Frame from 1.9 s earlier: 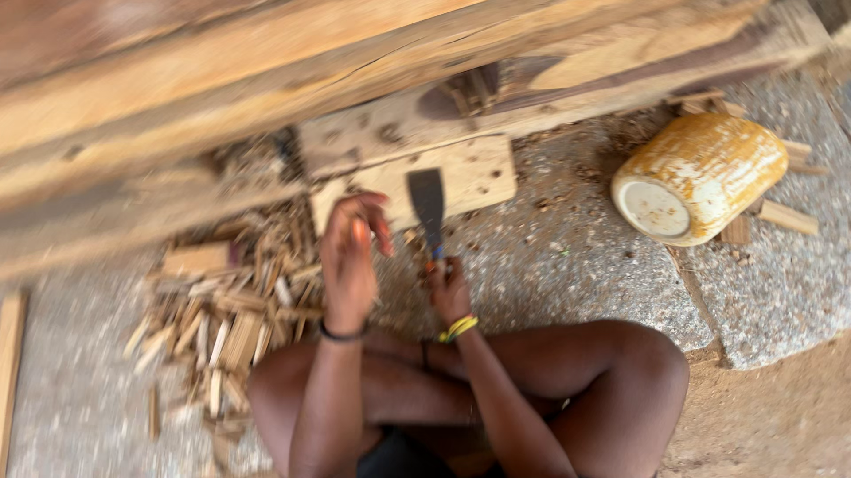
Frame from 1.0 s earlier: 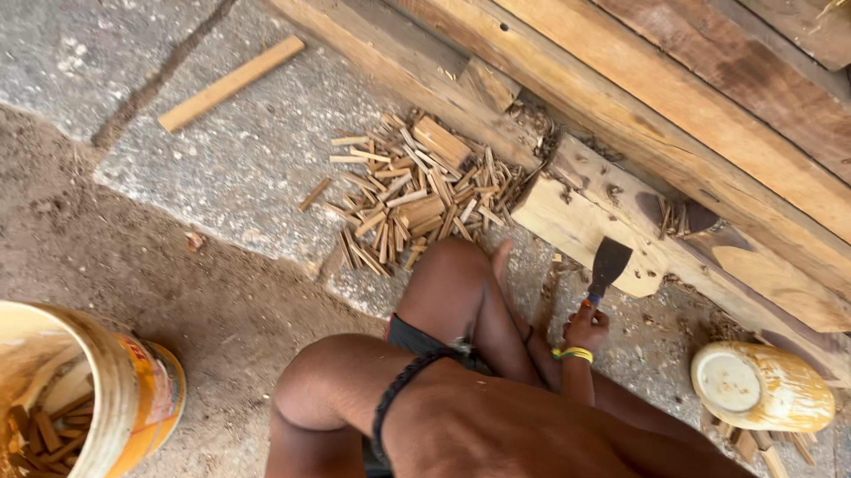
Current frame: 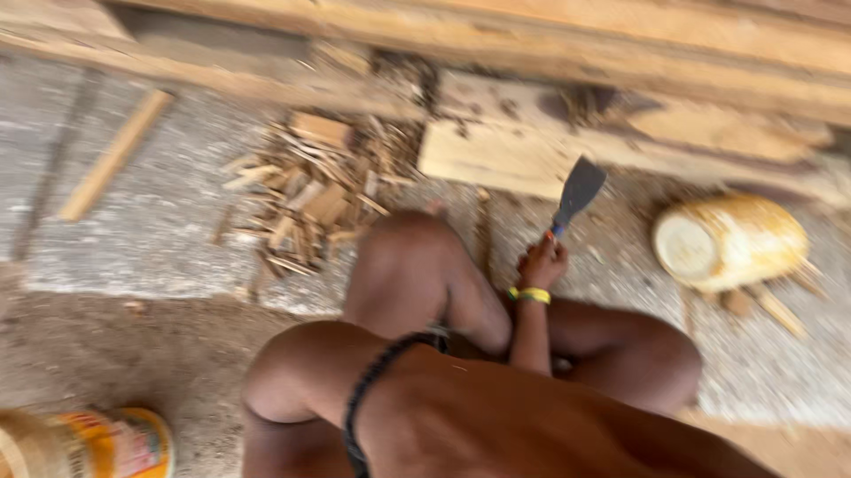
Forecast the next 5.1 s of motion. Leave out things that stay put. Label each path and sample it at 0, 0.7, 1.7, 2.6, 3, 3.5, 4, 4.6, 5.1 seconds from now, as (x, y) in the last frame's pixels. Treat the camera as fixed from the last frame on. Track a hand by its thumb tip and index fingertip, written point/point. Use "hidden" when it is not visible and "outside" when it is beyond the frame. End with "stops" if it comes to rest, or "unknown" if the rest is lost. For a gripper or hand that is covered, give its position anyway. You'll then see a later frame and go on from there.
wide-blade chisel with blue collar: (565, 215) (547, 196) (572, 200) (536, 215) (528, 202) (518, 209) (517, 218) (513, 209) (513, 205)
left hand: (407, 383)/(437, 239) (236, 351)/(236, 348) (303, 324)/(283, 317) (333, 182)/(329, 177) (325, 176)/(314, 163) (290, 237)/(283, 226) (265, 229)/(262, 221) (281, 191)/(281, 187) (285, 222)/(271, 208)
right hand: (552, 236)/(552, 243) (523, 234)/(529, 233) (555, 226)/(580, 210) (523, 242)/(544, 230) (516, 233)/(533, 216) (505, 235)/(510, 228) (507, 247)/(505, 245) (498, 232)/(499, 234) (498, 230)/(500, 233)

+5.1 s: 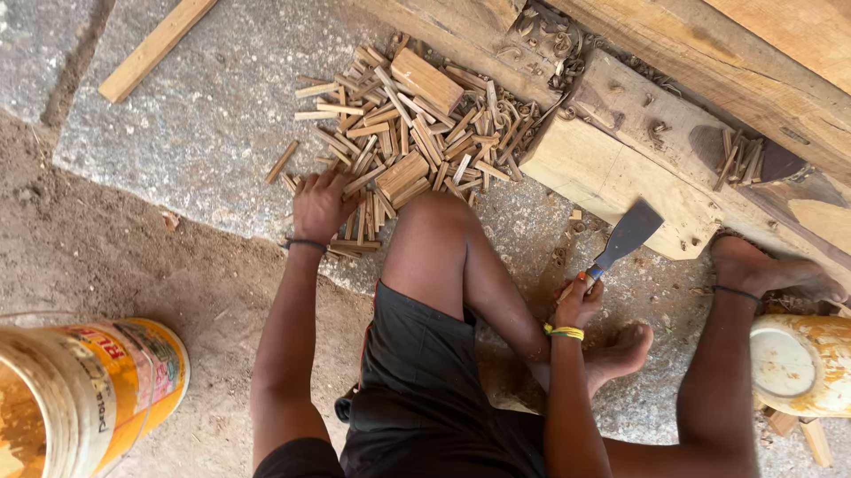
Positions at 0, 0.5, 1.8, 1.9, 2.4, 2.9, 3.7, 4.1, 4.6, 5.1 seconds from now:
wide-blade chisel with blue collar: (610, 254) (609, 257) (608, 264) (604, 263) (593, 259) (595, 262) (603, 264) (590, 254) stops
small thin wooden stick: hidden hidden (534, 186) (552, 184) (588, 172) (603, 168) (613, 162) (621, 167) stops
left hand: (358, 197)/(348, 177) (336, 188)/(319, 174) (524, 178)/(540, 176) (553, 183)/(557, 185) (590, 170)/(591, 169) (584, 189)/(600, 146) (612, 215)/(627, 164) (623, 295)/(597, 281) (628, 283)/(598, 276) (628, 282)/(598, 271)
right hand: (582, 274)/(581, 277) (583, 276)/(582, 280) (580, 286)/(577, 288) (578, 285)/(576, 285) (569, 282)/(576, 279) (570, 283)/(574, 280) (594, 294)/(596, 285) (587, 289)/(571, 286) stops

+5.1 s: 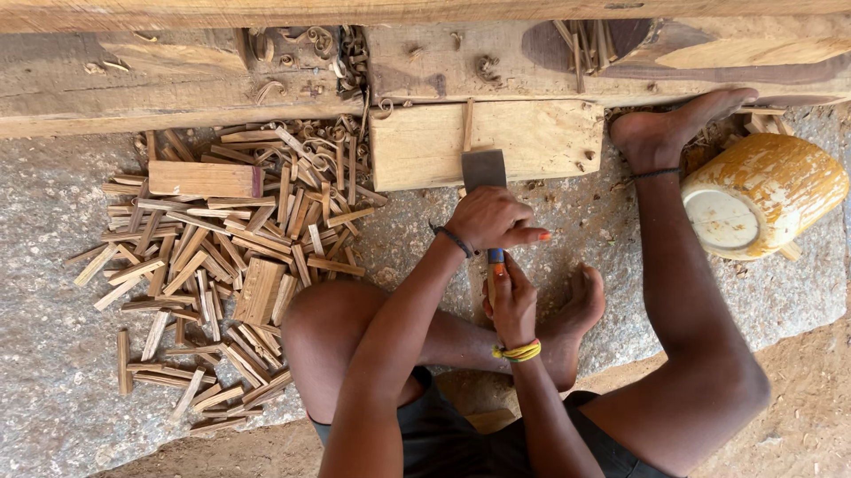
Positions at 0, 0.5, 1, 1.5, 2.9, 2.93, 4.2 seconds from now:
wide-blade chisel with blue collar: (491, 222) (488, 183) (513, 182) (543, 218) (491, 221) stops
left hand: (542, 242)/(510, 234) (546, 190)/(515, 188) (539, 184)/(528, 169) (468, 160)/(450, 117) (541, 233)/(516, 224) (541, 231)/(515, 224) (535, 207)/(516, 205)
right hand: (505, 272)/(499, 254) (491, 224)/(480, 217) (517, 229)/(506, 220) (547, 257)/(537, 250) (505, 270)/(499, 250) stops

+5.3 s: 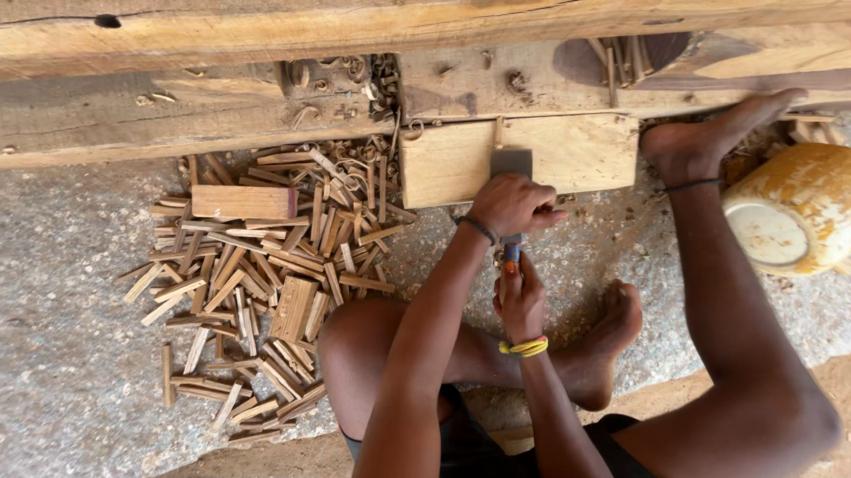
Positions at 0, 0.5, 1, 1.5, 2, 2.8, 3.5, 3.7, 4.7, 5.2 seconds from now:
wide-blade chisel with blue collar: (512, 219) (500, 184) (559, 233) (540, 249) (542, 251) (515, 244) (511, 241) (510, 242) (500, 187) (567, 211)
small thin wooden stick: (499, 139) (499, 139) (499, 139) (480, 146) (485, 147) (491, 151) stops
left hand: (563, 220)/(542, 209) (552, 174)/(528, 169) (501, 189)/(482, 158) (480, 179)/(464, 158) (484, 176)/(460, 156) (564, 249)/(531, 246) (564, 245)/(527, 241) (558, 239)/(527, 239) (590, 194)/(567, 188) (573, 215)/(550, 211)
right hand: (513, 264)/(500, 261) (506, 226)/(495, 217) (554, 269)/(544, 267) (538, 291)/(531, 291) (546, 297)/(542, 276) (534, 289)/(518, 275) (530, 286)/(514, 276) (526, 288)/(513, 277) (496, 231)/(497, 219) (565, 255)/(550, 248)

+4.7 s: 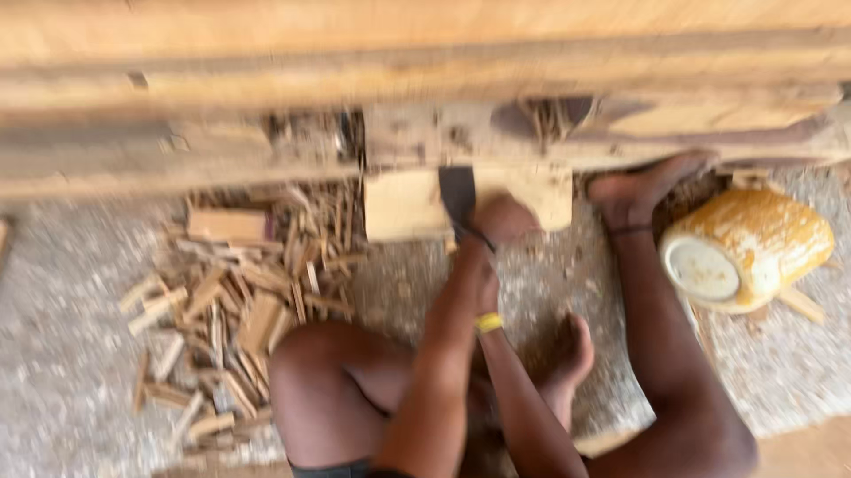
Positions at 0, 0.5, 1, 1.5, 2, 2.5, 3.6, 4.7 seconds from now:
wide-blade chisel with blue collar: (463, 226) (517, 242) (497, 278) (492, 275) (487, 272) (477, 270) (467, 265) (468, 237)
left hand: (538, 227)/(520, 225) (521, 244)/(503, 243) (433, 217)/(417, 185) (443, 212)/(420, 185) (461, 215)/(433, 179) (521, 278)/(495, 277) (512, 267)/(490, 270) (515, 231)/(489, 230)
right hand: (461, 264)/(462, 255) (517, 280)/(506, 276) (507, 314)/(502, 309) (497, 316)/(505, 294) (497, 315)/(501, 291) (491, 312)/(491, 294) (480, 310)/(477, 292) (474, 273)/(475, 260)

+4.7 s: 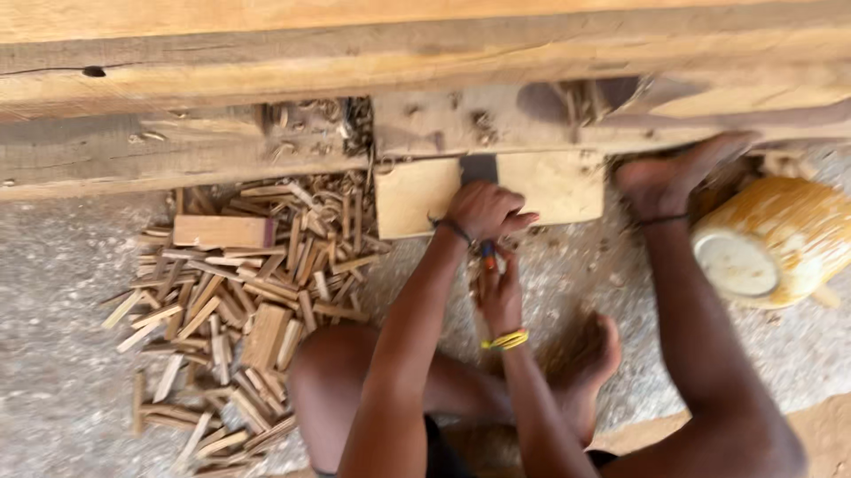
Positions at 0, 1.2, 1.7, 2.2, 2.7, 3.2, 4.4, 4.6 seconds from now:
wide-blade chisel with blue collar: (484, 220) (513, 256) (515, 262) (485, 261) (485, 255) (486, 257) (480, 256) (478, 251)
left hand: (538, 214)/(506, 211) (454, 201)/(440, 179) (451, 189)/(430, 174) (535, 267)/(519, 250) (533, 252)/(501, 254) (533, 251)/(506, 250) (529, 247)/(519, 236) (529, 242)/(521, 231)
right hand: (491, 261)/(492, 244) (518, 293)/(511, 291) (517, 305)/(532, 277) (497, 308)/(502, 283) (500, 303)/(501, 276) (501, 304)/(503, 275) (483, 302)/(492, 275) (481, 295)/(489, 268)

